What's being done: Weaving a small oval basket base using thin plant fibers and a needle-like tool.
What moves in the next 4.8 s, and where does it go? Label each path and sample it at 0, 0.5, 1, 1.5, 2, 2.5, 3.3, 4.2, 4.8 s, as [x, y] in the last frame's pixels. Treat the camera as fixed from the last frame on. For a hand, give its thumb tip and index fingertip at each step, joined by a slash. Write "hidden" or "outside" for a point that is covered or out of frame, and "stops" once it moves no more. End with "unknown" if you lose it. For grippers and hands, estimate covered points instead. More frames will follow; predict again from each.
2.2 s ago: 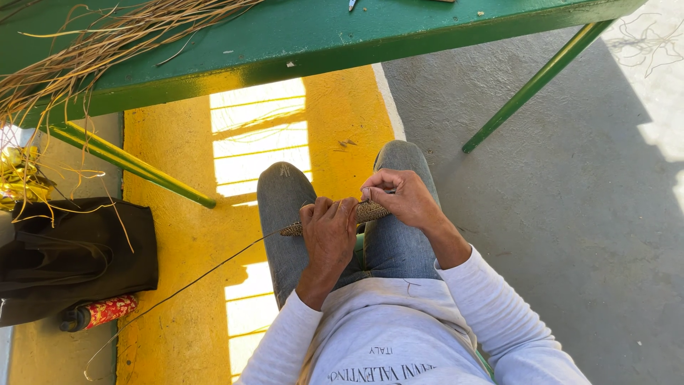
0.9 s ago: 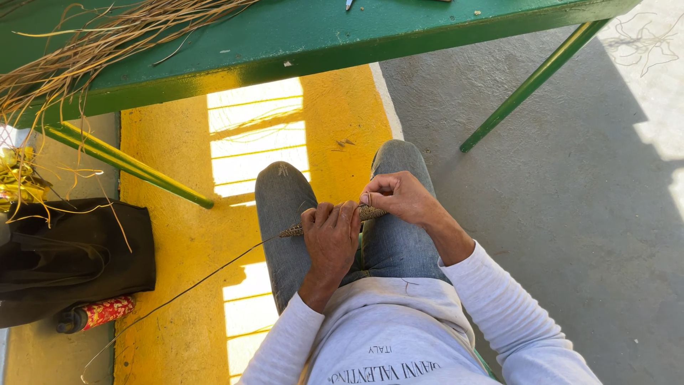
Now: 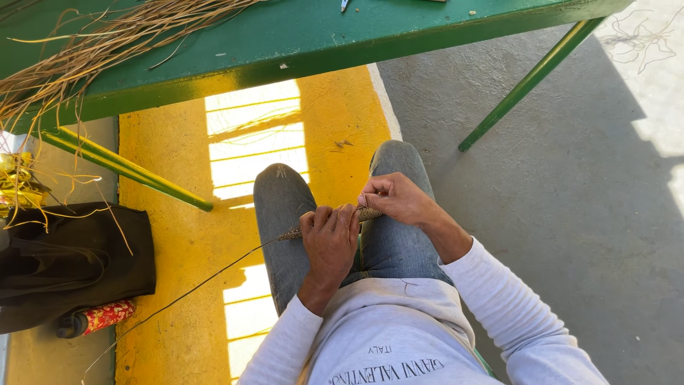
left hand: [359, 213]/[352, 207] [355, 207]/[350, 199] [352, 201]/[348, 196] [351, 200]/[349, 197] [351, 201]/[348, 198] [351, 204]/[349, 202] [350, 205]/[349, 199] [350, 210]/[354, 188] [349, 199]/[344, 195]
right hand: [361, 198]/[362, 203] [358, 199]/[358, 199] [357, 202]/[359, 195] [357, 212]/[358, 202] [367, 219]/[370, 202] [362, 195]/[363, 191] [356, 188]/[352, 182] [357, 199]/[350, 199] [355, 209]/[356, 201]

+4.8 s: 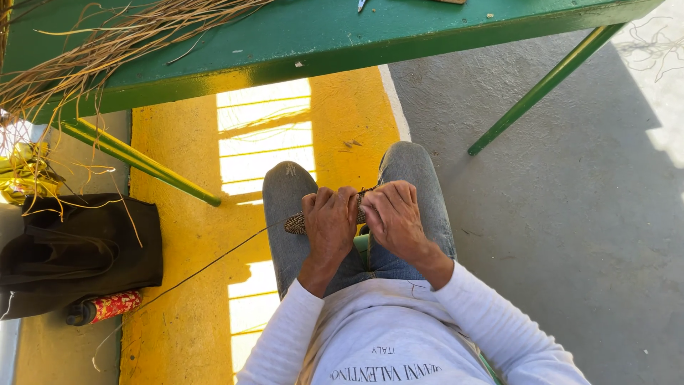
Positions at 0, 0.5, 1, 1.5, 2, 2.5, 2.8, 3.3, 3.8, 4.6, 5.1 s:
oval woven basket base: [346, 214] [346, 215] [343, 213] [344, 215] [345, 214] [346, 211] [346, 212] [354, 202] [351, 224] [351, 221] [348, 209]
left hand: [358, 200]/[353, 194] [357, 202]/[354, 199] [361, 201]/[352, 199] [358, 202]/[353, 196] [356, 204]/[351, 187] [350, 200]/[356, 184] [351, 197]/[350, 178] [346, 217]/[344, 194] [345, 239]/[338, 229] [350, 229]/[346, 221] [350, 204]/[346, 199]
right hand: [364, 209]/[366, 201] [364, 199]/[367, 194] [360, 186]/[362, 171] [362, 195]/[360, 185] [362, 194]/[359, 187] [366, 199]/[365, 189] [359, 201]/[359, 193] [378, 204]/[380, 180] [380, 216]/[375, 204] [374, 221]/[372, 210] [363, 208]/[362, 197]

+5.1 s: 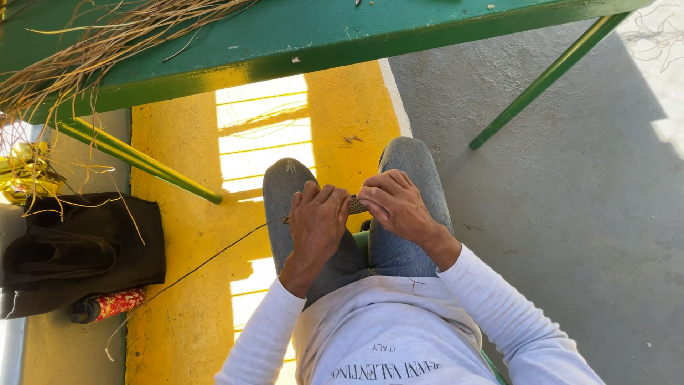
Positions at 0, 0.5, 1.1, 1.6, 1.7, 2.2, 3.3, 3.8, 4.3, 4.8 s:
right hand: [363, 205]/[361, 194] [362, 193]/[364, 188] [360, 199]/[360, 190] [360, 195]/[362, 189] [358, 198]/[361, 190] [362, 194]/[360, 190] outside outside outside [365, 231]/[364, 221]

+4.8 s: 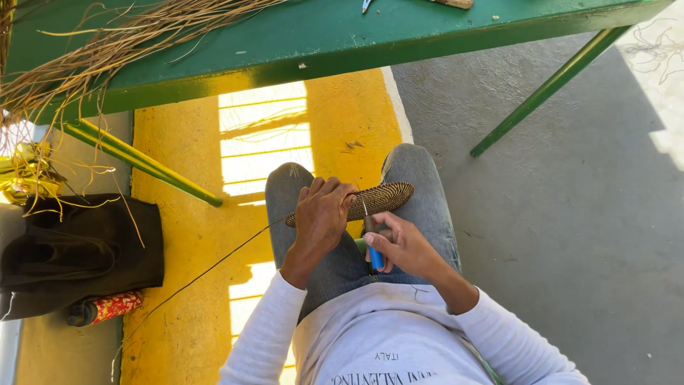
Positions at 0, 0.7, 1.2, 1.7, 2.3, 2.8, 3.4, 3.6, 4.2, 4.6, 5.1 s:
oval woven basket base: [351, 204] [352, 207] [352, 209] [357, 220] [356, 223] [357, 227] stops
blue-handled awl: [372, 240] [362, 238] [371, 235] [365, 246] [362, 272] [363, 278] stops
small knife with white-taped wooden handle: [447, 2] [447, 2] [447, 2] [447, 2] outside outside outside outside outside outside outside
single thin plant fiber: hidden hidden hidden hidden hidden hidden hidden hidden [378, 19] outside [340, 17]
left hand: [355, 198]/[354, 191] [357, 201]/[356, 194] [354, 209]/[358, 196] [352, 216]/[357, 204] [360, 248]/[362, 233] [367, 250]/[363, 233] [366, 249]/[362, 235] [367, 244]/[363, 227] [356, 42]/[348, 3] [346, 1]/outside [226, 45]/[218, 49]
right hand: [369, 236]/[368, 226] [368, 229]/[349, 226] [376, 221]/[357, 222] [415, 134]/[407, 134] outside outside outside outside [414, 13]/[413, 7] [460, 3]/outside outside

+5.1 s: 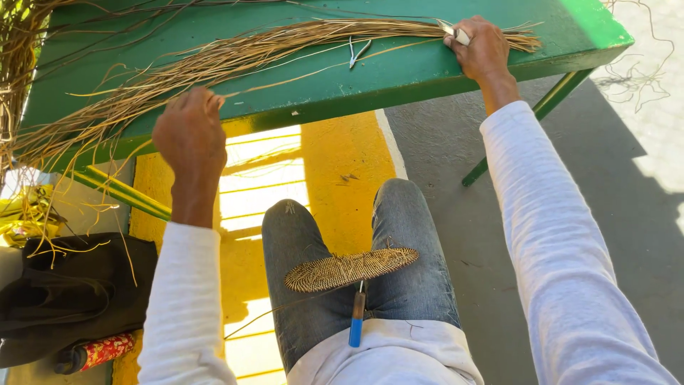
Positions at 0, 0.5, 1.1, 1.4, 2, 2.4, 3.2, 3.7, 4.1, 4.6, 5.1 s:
small knife with white-taped wooden handle: [461, 35] [452, 52] [422, 194] [400, 226] [399, 237] [398, 237] [376, 242] [463, 199] [393, 233] [396, 231] [388, 126]
single thin plant fiber: [326, 68] [260, 87] [323, 168] [366, 223] [381, 240] [383, 242] [363, 240] [371, 226] [378, 240] [378, 233] [343, 232]
left hand: [220, 100]/[212, 104] [184, 167]/[168, 157] [362, 220]/[360, 219] [360, 227]/[368, 231] [375, 248]/[382, 256] [377, 252]/[382, 259] [368, 246]/[362, 240] [355, 255]/[355, 257] [372, 245]/[377, 256] [372, 246]/[378, 253] [334, 244]/[343, 252]
right hand: [443, 40]/[451, 35] [431, 53]/[433, 55] [397, 202]/[391, 190] [401, 221]/[388, 221] [402, 229]/[396, 214] [401, 234]/[397, 220] [383, 236]/[374, 230] [451, 175]/[446, 175] [396, 231]/[388, 222] [398, 230]/[392, 218] [386, 125]/[381, 117]

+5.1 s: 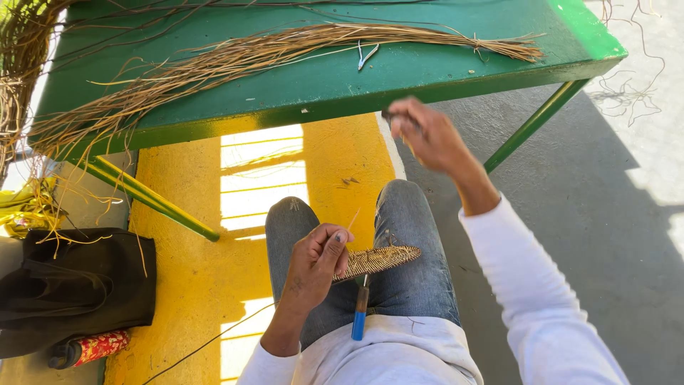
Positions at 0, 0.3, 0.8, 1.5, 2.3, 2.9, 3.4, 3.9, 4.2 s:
oval woven basket base: [357, 263] [357, 263] [357, 263] [357, 260] [347, 228] [347, 250] stops
blue-handled awl: [360, 310] [360, 310] [360, 310] [362, 304] [373, 266] [386, 223] [388, 228] [391, 246] [391, 233]
small knife with white-taped wooden handle: [400, 120] [381, 60] [402, 55] stops
single thin plant fiber: [352, 222] [356, 226] [356, 217] [407, 209] [361, 220] [357, 182] [368, 179] [367, 187] [371, 191]
left hand: [343, 234]/[351, 242] [343, 238]/[353, 245] [350, 223]/[347, 224] [362, 277]/[359, 264] [348, 223]/[345, 216] [354, 249]/[353, 238] [357, 252]/[356, 241] [358, 252]/[357, 240] [357, 251]/[361, 236]
right hand: [396, 121]/[391, 113] [380, 59]/[374, 59] [362, 197]/[357, 195] [417, 227]/[408, 231] [362, 269]/[362, 269] [367, 218]/[365, 217] [372, 220]/[369, 217] [371, 229]/[368, 228] [370, 226]/[366, 229]

